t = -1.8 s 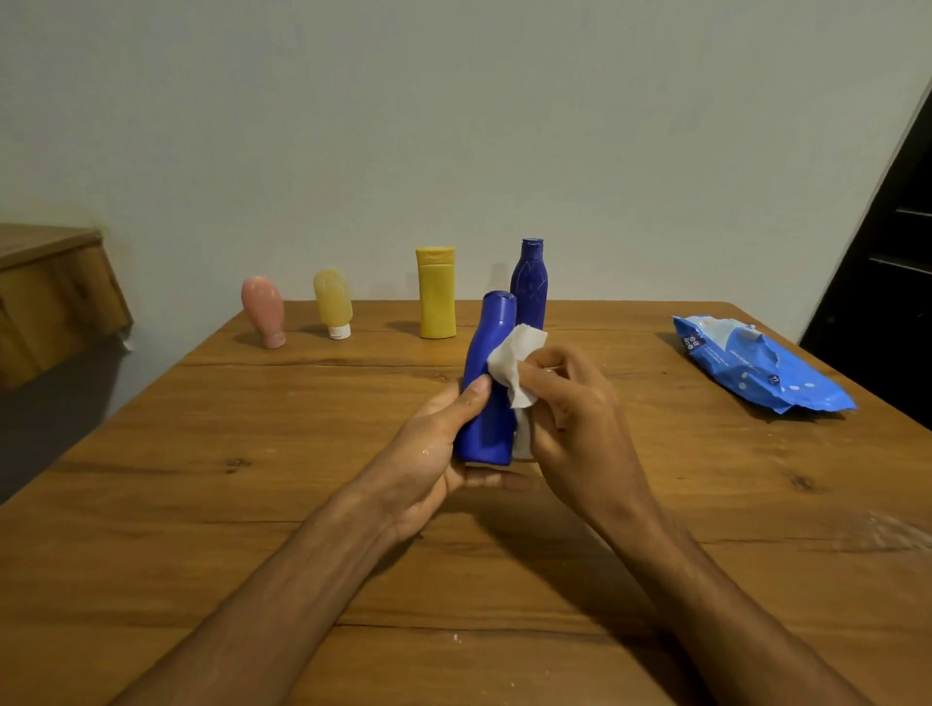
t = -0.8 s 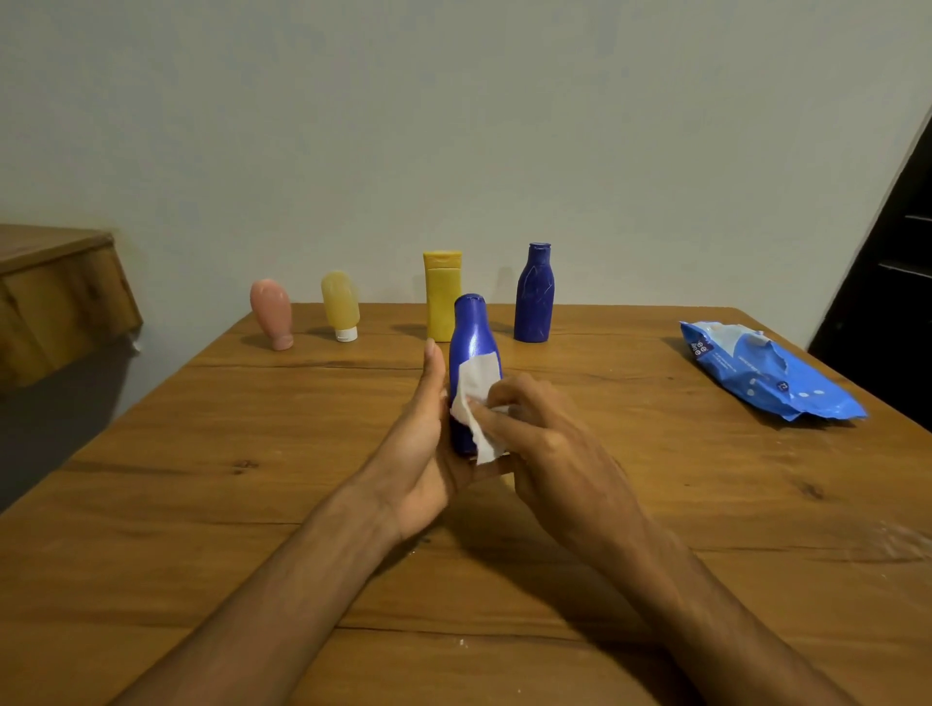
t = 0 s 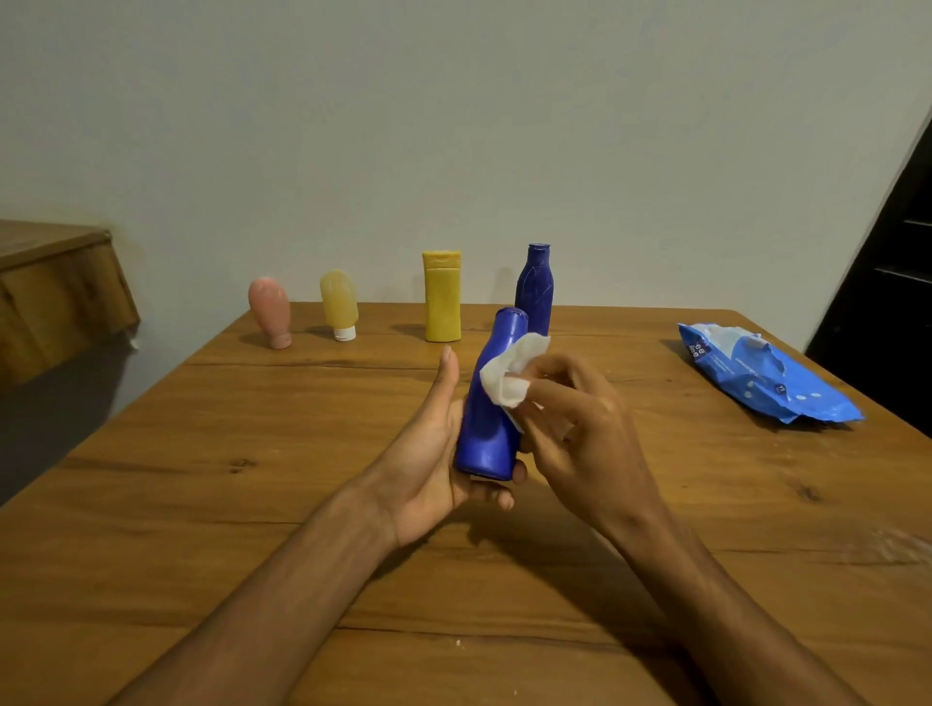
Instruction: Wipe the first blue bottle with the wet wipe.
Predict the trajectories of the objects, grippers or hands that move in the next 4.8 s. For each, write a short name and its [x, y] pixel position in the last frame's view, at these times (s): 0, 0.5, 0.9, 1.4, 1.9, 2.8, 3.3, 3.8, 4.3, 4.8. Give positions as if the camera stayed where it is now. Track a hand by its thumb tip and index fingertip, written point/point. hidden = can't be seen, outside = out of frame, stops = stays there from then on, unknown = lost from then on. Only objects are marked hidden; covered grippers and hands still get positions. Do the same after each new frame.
smaller blue bottle: [489, 402] [510, 418] [464, 371] [454, 386] [449, 395] [453, 397] [445, 396] [452, 395] [449, 396] [444, 390]
white wet wipe: [511, 373] [547, 348] [468, 404] [538, 364] [497, 404] [486, 415] [484, 412] [502, 404] [496, 412] [484, 415]
left hand: [457, 354]/[539, 390] [483, 371]/[537, 417] [421, 344]/[513, 381] [453, 365]/[474, 371] [465, 375]/[480, 381] [469, 379]/[489, 390] [466, 376]/[484, 383] [470, 375]/[487, 381] [471, 377]/[485, 385] [468, 376]/[491, 388]
right hand: [511, 403]/[497, 378] [539, 374]/[530, 358] [471, 442]/[455, 430] [533, 390]/[526, 367] [500, 420]/[498, 397] [497, 425]/[493, 414] [493, 426]/[485, 407] [507, 415]/[511, 411] [503, 417]/[504, 422] [496, 422]/[494, 431]

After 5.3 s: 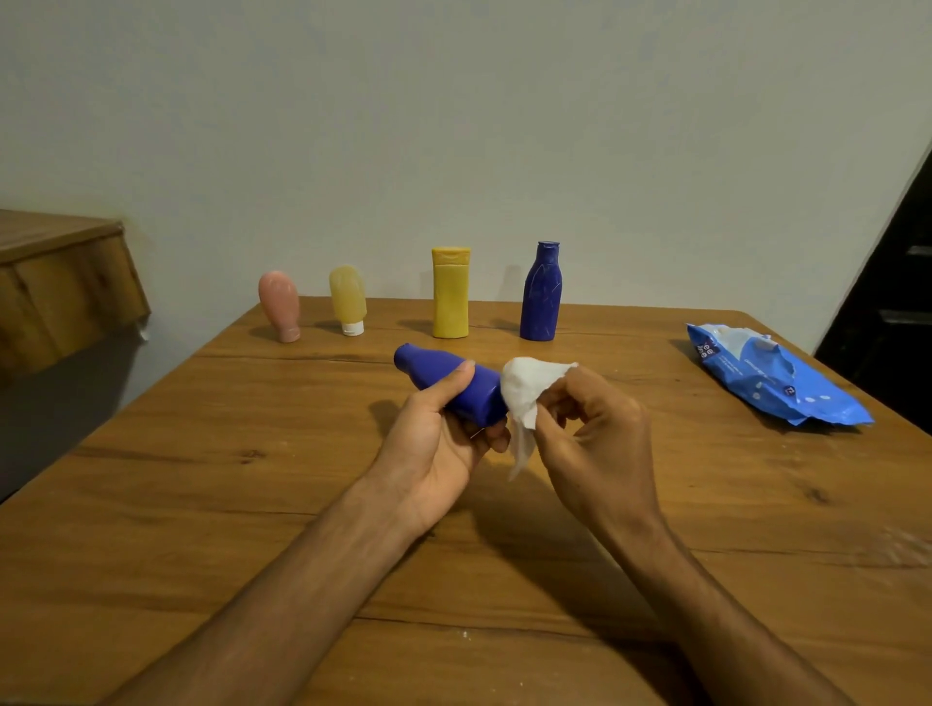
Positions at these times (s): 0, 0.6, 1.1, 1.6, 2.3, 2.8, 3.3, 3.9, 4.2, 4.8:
smaller blue bottle: [456, 384] [448, 359] [486, 386] [478, 395] [480, 401] [483, 403] [474, 400] [481, 409] [487, 410] [490, 416]
white wet wipe: [527, 392] [495, 402] [559, 372] [558, 364] [539, 365] [549, 362] [531, 372] [513, 359] [530, 376] [547, 381]
left hand: [480, 369]/[485, 370] [482, 374]/[472, 354] [511, 429]/[507, 375] [477, 432]/[501, 369] [471, 427]/[494, 375] [474, 428]/[504, 374] [474, 422]/[500, 364] [464, 421]/[486, 381] [470, 425]/[504, 377] [511, 455]/[521, 390]
right hand: [525, 401]/[529, 402] [509, 416]/[498, 412] [565, 372]/[563, 344] [559, 364]/[562, 325] [532, 381]/[530, 358] [539, 374]/[538, 346] [523, 388]/[517, 370] [511, 406]/[506, 393] [527, 386]/[526, 384] [555, 350]/[549, 339]

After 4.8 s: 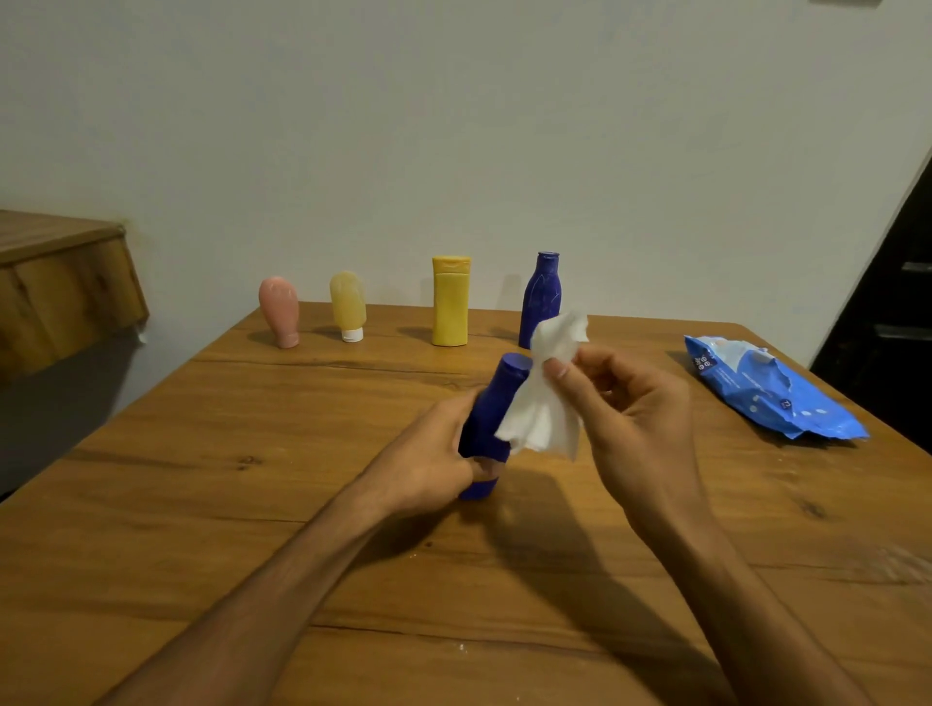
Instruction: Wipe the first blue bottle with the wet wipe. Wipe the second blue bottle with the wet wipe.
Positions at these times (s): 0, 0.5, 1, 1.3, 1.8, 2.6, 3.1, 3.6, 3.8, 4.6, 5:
smaller blue bottle: [489, 426] [511, 437] [511, 447] [500, 422] [565, 370] [678, 387] [669, 391] stops
larger blue bottle: [540, 298] [540, 298] [540, 298] [540, 298] [540, 298] [540, 298] [540, 298] [540, 298] [540, 298] [537, 273] [494, 267]
white wet wipe: [546, 393] [562, 386] [543, 407] [538, 424] [606, 453] [737, 381] [646, 277] [555, 336] [566, 333] [550, 317] [550, 307]
left hand: [509, 466]/[520, 401] [524, 480]/[531, 421] [539, 485]/[543, 425] [522, 454]/[516, 405] [579, 402]/[570, 357] [679, 418]/[665, 369] [638, 419]/[638, 382] [538, 344]/[514, 314] [536, 333]/[511, 303] [543, 313]/[530, 298] [517, 304]/[497, 288]
right hand: [555, 362]/[549, 351] [565, 370]/[561, 350] [547, 380]/[534, 392] [527, 406]/[530, 411] [595, 415]/[597, 420] [749, 355]/[754, 356] [663, 267]/[658, 245] [569, 327]/[567, 315] [579, 329]/[586, 314] [562, 307]/[568, 297] [568, 278]/[576, 263]

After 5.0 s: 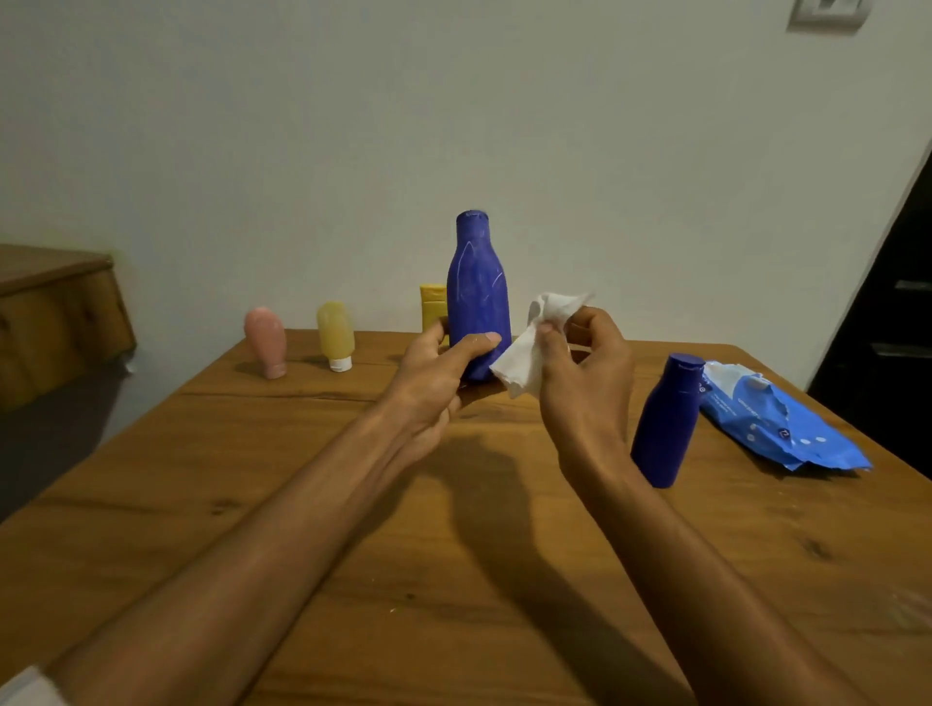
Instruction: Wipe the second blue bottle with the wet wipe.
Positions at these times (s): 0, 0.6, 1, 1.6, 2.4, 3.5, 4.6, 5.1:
larger blue bottle: [478, 300] [451, 384] [477, 382] [463, 394] [484, 404] [513, 452] [490, 420] [504, 428]
white wet wipe: [534, 341] [562, 386] [490, 430] [499, 462] [493, 456] [523, 414] [511, 433] [550, 419]
left hand: [502, 337]/[482, 319] [426, 379]/[464, 375] [452, 395]/[501, 398] [439, 398]/[501, 395] [458, 413]/[525, 419] [493, 440]/[526, 424] [458, 423]/[519, 421] [468, 424]/[534, 424]
right hand: [553, 312]/[560, 297] [559, 393]/[563, 372] [493, 453]/[482, 415] [496, 454]/[491, 426] [489, 459]/[490, 430] [525, 435]/[525, 412] [521, 458]/[509, 433] [542, 423]/[530, 413]

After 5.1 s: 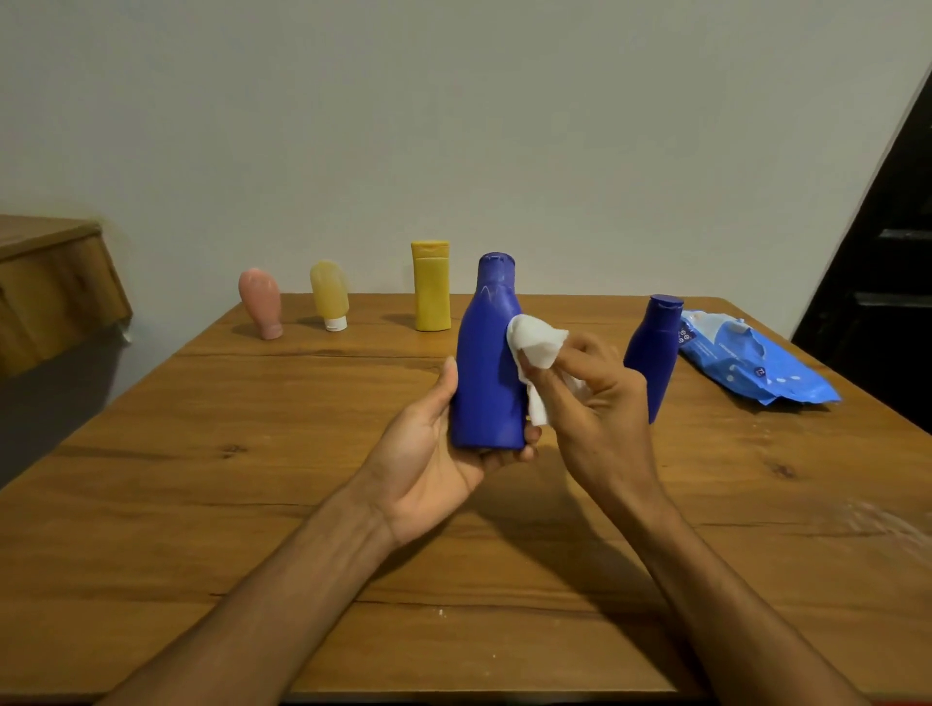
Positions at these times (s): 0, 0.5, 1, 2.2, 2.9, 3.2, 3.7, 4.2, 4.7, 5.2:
larger blue bottle: [491, 357] [487, 357] [485, 352] [526, 401] [529, 395] [527, 388] [521, 380] [519, 386] [498, 363] [494, 367]
white wet wipe: [534, 352] [529, 360] [520, 373] [569, 317] [573, 319] [579, 320] [585, 324] [583, 319] [542, 342] [528, 366]
left hand: [458, 361]/[520, 360] [456, 358]/[518, 359] [457, 357]/[509, 352] [508, 389]/[535, 391] [504, 387]/[537, 391] [499, 381]/[542, 396] [492, 374]/[550, 393] [491, 378]/[549, 402] [471, 363]/[529, 373] [468, 365]/[507, 365]
right hand: [527, 356]/[517, 348] [521, 367]/[518, 360] [517, 378]/[515, 368] [571, 348]/[565, 315] [575, 344]/[561, 323] [572, 338]/[568, 314] [572, 330]/[568, 308] [572, 334]/[570, 304] [534, 357]/[531, 334] [528, 378]/[522, 372]

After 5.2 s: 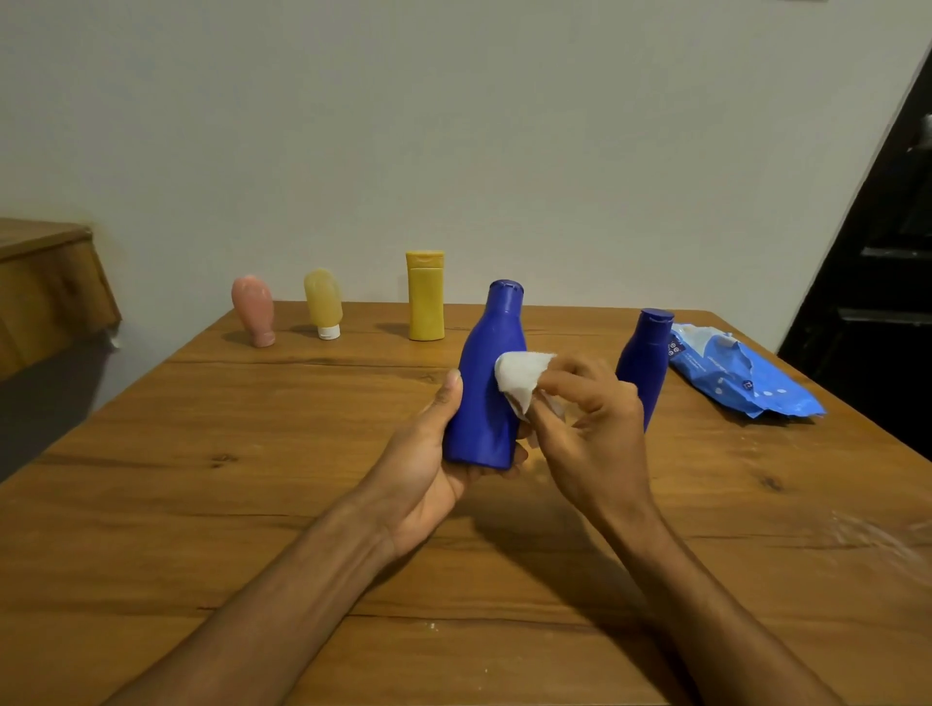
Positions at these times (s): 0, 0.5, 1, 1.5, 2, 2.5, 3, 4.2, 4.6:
larger blue bottle: [488, 378] [502, 395] [518, 407] [476, 371] [510, 410] [507, 411] [486, 373] [457, 367] [458, 360]
white wet wipe: [521, 378] [525, 377] [547, 360] [494, 403] [532, 368] [525, 372] [475, 426] [477, 440] [542, 397]
left hand: [463, 377]/[501, 377] [483, 389]/[508, 385] [499, 403]/[520, 394] [448, 374]/[496, 377] [488, 402]/[517, 397] [488, 401]/[517, 396] [467, 372]/[510, 390] [409, 348]/[484, 363] [467, 373]/[480, 365]
right hand: [522, 391]/[516, 384] [526, 388]/[525, 387] [544, 375]/[545, 374] [490, 415]/[490, 404] [529, 383]/[527, 381] [522, 386]/[519, 389] [478, 434]/[468, 431] [474, 443]/[472, 440] [533, 372]/[528, 358]

